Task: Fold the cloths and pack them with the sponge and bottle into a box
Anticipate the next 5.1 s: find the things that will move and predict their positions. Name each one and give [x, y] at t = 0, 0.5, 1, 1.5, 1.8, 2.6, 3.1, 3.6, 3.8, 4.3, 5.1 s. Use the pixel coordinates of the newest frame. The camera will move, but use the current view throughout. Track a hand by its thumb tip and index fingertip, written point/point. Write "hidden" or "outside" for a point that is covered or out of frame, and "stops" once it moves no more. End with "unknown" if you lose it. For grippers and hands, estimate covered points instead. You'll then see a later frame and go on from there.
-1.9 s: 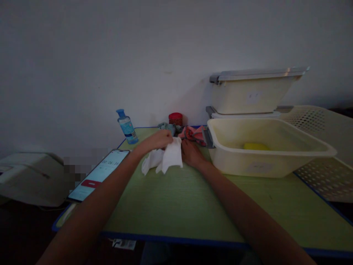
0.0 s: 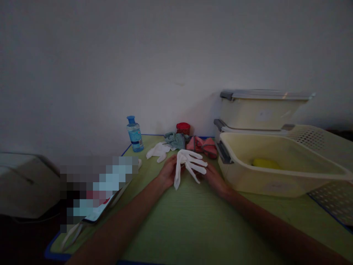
white fabric glove: [186, 161] [195, 176] [203, 172] [190, 183] [191, 178] [191, 175] [202, 198] [206, 193] [208, 192] [205, 193] [201, 193]
left hand: [184, 156]/[181, 156] [194, 163]/[189, 165] [195, 174]/[194, 174] [181, 163]/[179, 163] [178, 164]/[182, 161] [198, 187]/[193, 167] [189, 172]/[189, 176] [204, 197]/[213, 181] [204, 193]/[212, 178] [198, 179]/[202, 165] [201, 186]/[207, 172]
right hand: [195, 164]/[186, 160] [198, 172]/[196, 169] [203, 167]/[208, 173] [199, 178]/[201, 173] [206, 177]/[199, 174] [201, 183]/[196, 186] [204, 179]/[198, 179] [193, 251]/[172, 227] outside/[169, 225] outside/[168, 227] outside/[172, 230]

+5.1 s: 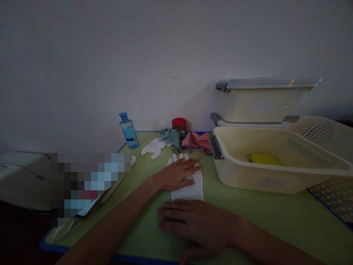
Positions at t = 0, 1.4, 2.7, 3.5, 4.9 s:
white fabric glove: [189, 189] [185, 198] [185, 198] [185, 198] hidden
white fabric glove: [154, 147] [186, 159] [184, 165] [183, 175] [181, 184]
left hand: [194, 181]/[201, 167] [175, 151]/[176, 152] [172, 150]/[175, 148] [174, 148]/[174, 153] [179, 168]/[175, 159]
right hand: outside/[160, 225] [191, 184]/[181, 172] [198, 175]/[189, 169] [200, 188]/[186, 180] [193, 202]/[189, 201]

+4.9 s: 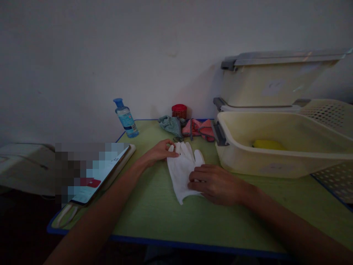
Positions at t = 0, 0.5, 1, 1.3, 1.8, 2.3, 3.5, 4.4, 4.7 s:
white fabric glove: [183, 171] [185, 169] [185, 168] [186, 168] [187, 168] [189, 172] [185, 172] [188, 162] [185, 163]
left hand: [181, 155]/[176, 147] [180, 154]/[176, 141] [181, 155]/[177, 142] [182, 156]/[177, 143] [181, 152]/[176, 137] [193, 192]/[204, 165] [178, 170]/[181, 173] [183, 172]/[184, 153] [178, 182]/[180, 153]
right hand: [196, 188]/[191, 187] [193, 184]/[194, 187] [204, 186]/[199, 190] [209, 187]/[205, 195] [214, 191]/[208, 195] [212, 191]/[207, 194] [195, 208]/[187, 208] [204, 172]/[197, 172] [200, 172]/[199, 175]

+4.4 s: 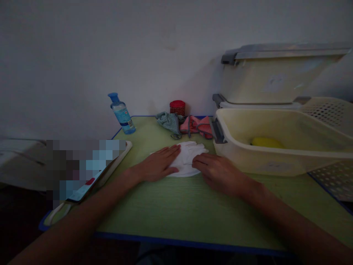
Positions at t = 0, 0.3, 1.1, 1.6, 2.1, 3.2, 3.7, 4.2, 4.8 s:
white fabric glove: [185, 160] [182, 161] [180, 161] [180, 162] [182, 166] [183, 164] [184, 164] [184, 166] [177, 166]
left hand: [179, 170]/[181, 151] [174, 180]/[177, 151] [174, 183]/[180, 155] [172, 180]/[177, 166] [187, 183]/[185, 153] [180, 176]/[183, 168] [179, 169]/[180, 172] [179, 177]/[182, 177] [160, 179]/[167, 181]
right hand: [201, 169]/[194, 170] [197, 170]/[196, 173] [202, 176]/[198, 180] [195, 190]/[184, 196] [203, 168]/[195, 169] [204, 176]/[199, 178] [203, 174]/[198, 177] [205, 177]/[202, 180] [189, 189]/[189, 189]

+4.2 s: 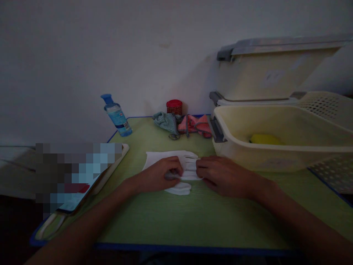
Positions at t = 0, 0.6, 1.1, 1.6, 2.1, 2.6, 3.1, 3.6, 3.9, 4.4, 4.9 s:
white fabric glove: [184, 166] [177, 167] [177, 165] [177, 165] [177, 172] [177, 173] [176, 176] [178, 177] [180, 178] [179, 179] [179, 181]
left hand: [179, 179]/[182, 178] [159, 181]/[167, 184] [163, 182]/[169, 189] [162, 187]/[170, 193] [178, 165]/[179, 153] [183, 190]/[182, 155] unknown
right hand: [206, 177]/[203, 181] [189, 191]/[189, 190] [190, 190]/[187, 188] [190, 190]/[188, 190] [190, 193]/[191, 196] [194, 170]/[190, 173] [196, 186]/[197, 191] [205, 178]/[199, 180] [205, 178]/[202, 181] [209, 185]/[204, 192] [207, 177]/[200, 181]

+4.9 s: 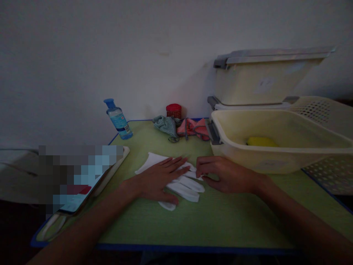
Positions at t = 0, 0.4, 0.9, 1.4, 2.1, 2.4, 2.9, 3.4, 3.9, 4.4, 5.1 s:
white fabric glove: [178, 183] [177, 182] [176, 185] [176, 190] [176, 187] [175, 186] [172, 185] [173, 186] [172, 186] [173, 188] [174, 189]
left hand: [178, 205]/[189, 168] [178, 195]/[189, 167] [179, 204]/[191, 171] [179, 210]/[194, 178] [180, 188]/[186, 164] [180, 175]/[185, 161] [179, 165]/[180, 167] [178, 164]/[180, 167] [179, 164]/[181, 167] [181, 169]/[186, 158] [181, 170]/[182, 171]
right hand: [204, 178]/[198, 183] [202, 181]/[197, 183] [202, 180]/[201, 183] [210, 189]/[210, 192] [198, 180]/[199, 184] [198, 175]/[199, 179] [200, 181]/[200, 184] [199, 179]/[199, 183] [200, 182]/[200, 186] [210, 189]/[210, 192] [202, 186]/[204, 188]

